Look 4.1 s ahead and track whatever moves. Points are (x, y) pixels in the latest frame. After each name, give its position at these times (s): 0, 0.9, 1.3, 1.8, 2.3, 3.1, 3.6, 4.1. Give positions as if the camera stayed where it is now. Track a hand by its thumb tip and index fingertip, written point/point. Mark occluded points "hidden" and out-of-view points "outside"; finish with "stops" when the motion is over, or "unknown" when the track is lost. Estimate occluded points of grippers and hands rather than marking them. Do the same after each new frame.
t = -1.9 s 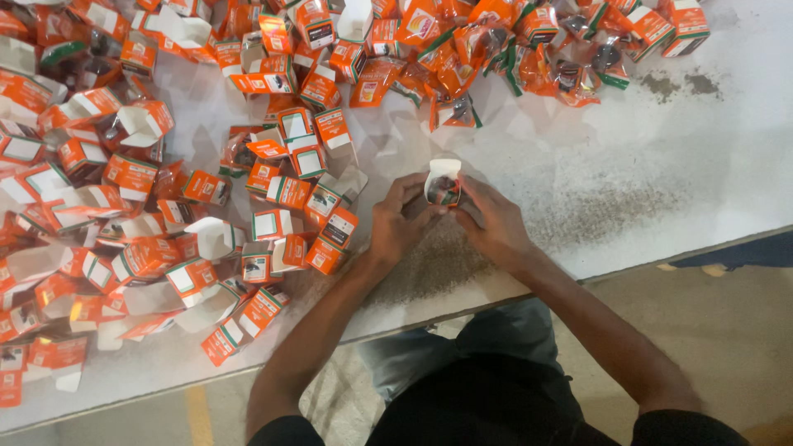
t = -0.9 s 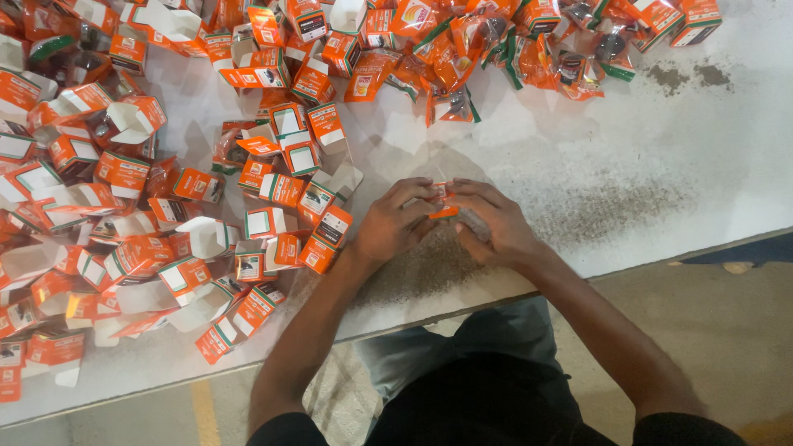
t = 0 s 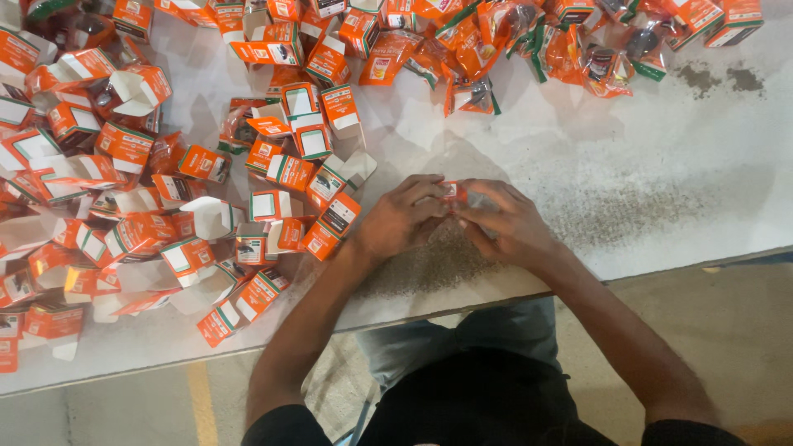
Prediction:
small orange carton: (452, 193) (662, 106) stops
small orange carton: (331, 225) (395, 226) (453, 196) (447, 201) (450, 203) (445, 194) (438, 186) (441, 180)
orange and green plastic packet: (471, 97) (472, 103) (537, 189) (449, 216) (448, 214) (442, 201) hidden hidden
left hand: (446, 220)/(443, 209) (378, 238)/(374, 187) (468, 222)/(447, 162) (460, 229)/(459, 190) (464, 228)/(455, 179) (446, 222)/(417, 176) (431, 216)/(432, 180) (435, 205)/(437, 176)
right hand: (463, 223)/(458, 209) (478, 140)/(470, 103) (544, 195)/(559, 169) (452, 249)/(461, 200) (450, 205)/(460, 196) (432, 231)/(438, 181) (442, 220)/(438, 188) (455, 207)/(448, 186)

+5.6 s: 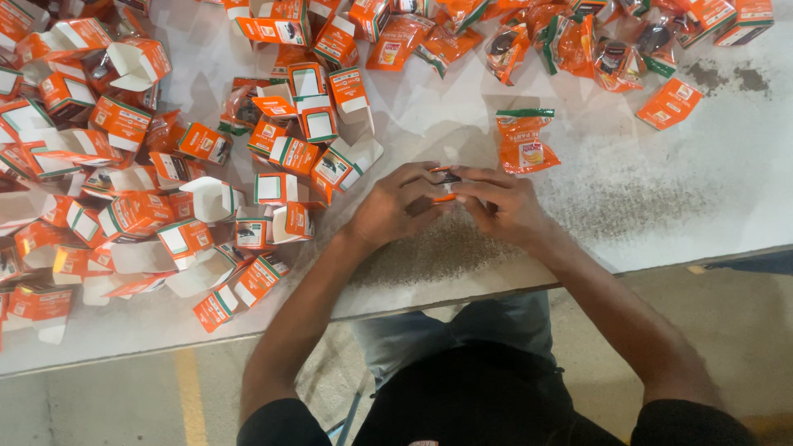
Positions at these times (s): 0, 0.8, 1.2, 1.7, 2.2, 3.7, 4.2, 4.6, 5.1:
small orange carton: (444, 186) (445, 188) (444, 185) (523, 198) (634, 119) stops
small orange carton: (335, 170) (335, 170) (335, 170) (348, 165) (425, 165) (440, 196) (440, 202) (441, 215) (442, 231)
orange and green plastic packet: (525, 140) (525, 140) (525, 140) (525, 140) (493, 173) (536, 164) stops
left hand: (443, 209)/(441, 193) (440, 212)/(441, 191) (437, 211)/(439, 199) (351, 174)/(340, 135) (433, 187)/(432, 158) (446, 221)/(452, 181) (442, 215)/(447, 195) (448, 235)/(452, 211) (451, 249)/(456, 230)
right hand: (462, 197)/(455, 188) (468, 204)/(461, 198) (465, 209)/(455, 202) (516, 218)/(526, 204) (482, 190)/(485, 147) (442, 222)/(463, 188) (455, 231)/(471, 206) (456, 245)/(470, 220) (461, 244)/(468, 236)

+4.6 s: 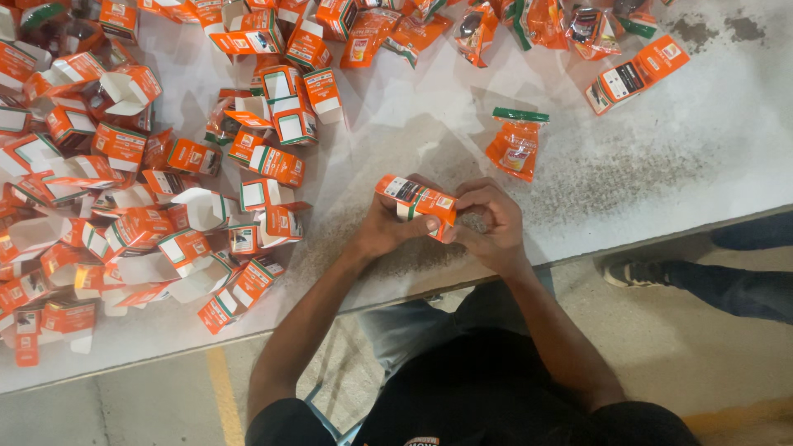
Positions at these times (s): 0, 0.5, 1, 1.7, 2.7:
small orange carton: (418, 203) (421, 219) (418, 214) (419, 179) (447, 202)
orange and green plastic packet: (515, 144) (515, 144) (515, 144) (500, 141) (457, 197)
left hand: (437, 224)/(439, 200) (440, 237)/(445, 218) (435, 225)/(439, 215) (432, 203)/(420, 166) (461, 231)/(457, 153)
right hand: (445, 233)/(457, 207) (450, 231)/(455, 223) (449, 222)/(447, 208) (498, 155)/(497, 115) (472, 228)/(469, 185)

